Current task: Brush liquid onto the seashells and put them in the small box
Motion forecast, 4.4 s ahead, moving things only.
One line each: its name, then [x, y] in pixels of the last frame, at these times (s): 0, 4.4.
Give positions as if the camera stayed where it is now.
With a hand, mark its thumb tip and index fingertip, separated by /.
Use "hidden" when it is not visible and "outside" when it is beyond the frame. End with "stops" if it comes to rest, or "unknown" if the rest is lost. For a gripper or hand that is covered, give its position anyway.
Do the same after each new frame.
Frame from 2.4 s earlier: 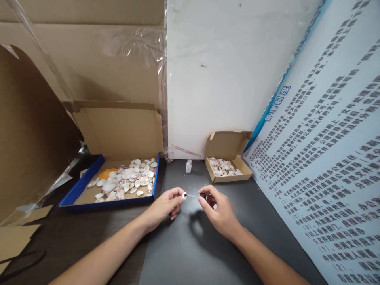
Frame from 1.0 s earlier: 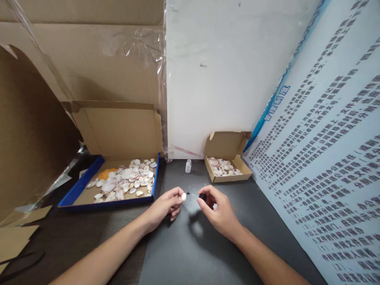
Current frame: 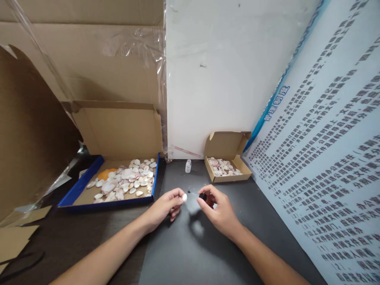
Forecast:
small brush with black cap handle: [198, 195] [187, 191]
left hand: [187, 199]/[183, 201] [190, 207]/[191, 206]

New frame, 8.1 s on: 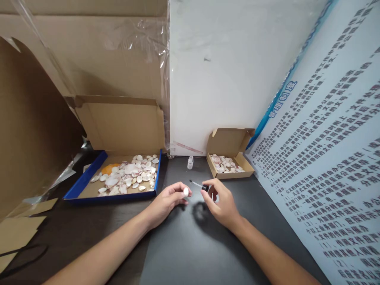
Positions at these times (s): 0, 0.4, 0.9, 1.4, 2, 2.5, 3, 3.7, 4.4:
small brush with black cap handle: [199, 185] [197, 194] [199, 193] [197, 193] [201, 190] [200, 193] stops
left hand: [187, 194]/[189, 195] [186, 193]/[184, 193] [187, 192]/[188, 190] [188, 189]/[188, 190] [188, 190]/[185, 189] [188, 192]/[186, 190] [187, 192]/[186, 189] [185, 191]/[184, 189] [186, 189]/[182, 189]
right hand: [204, 192]/[203, 187] [202, 199]/[200, 194] [200, 197]/[200, 194] [201, 196]/[201, 193] [202, 197]/[202, 193] [202, 199]/[201, 194] [201, 199]/[199, 194] [201, 198]/[200, 194] [199, 200]/[197, 196]

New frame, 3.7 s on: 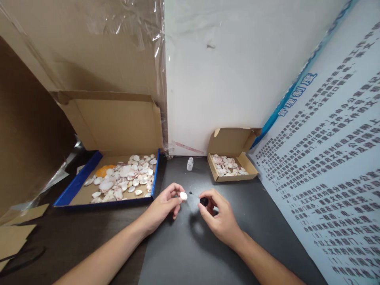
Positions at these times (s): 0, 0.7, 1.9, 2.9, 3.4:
small white seashell: [183, 196] [186, 204] hidden hidden hidden
left hand: [184, 197]/[183, 195] [184, 196]/[180, 195] [143, 180]/[148, 176] [106, 193]/[114, 193] [104, 193]/[116, 191]
right hand: [201, 206]/[199, 202] [199, 208]/[196, 204] [205, 198]/[204, 198] stops

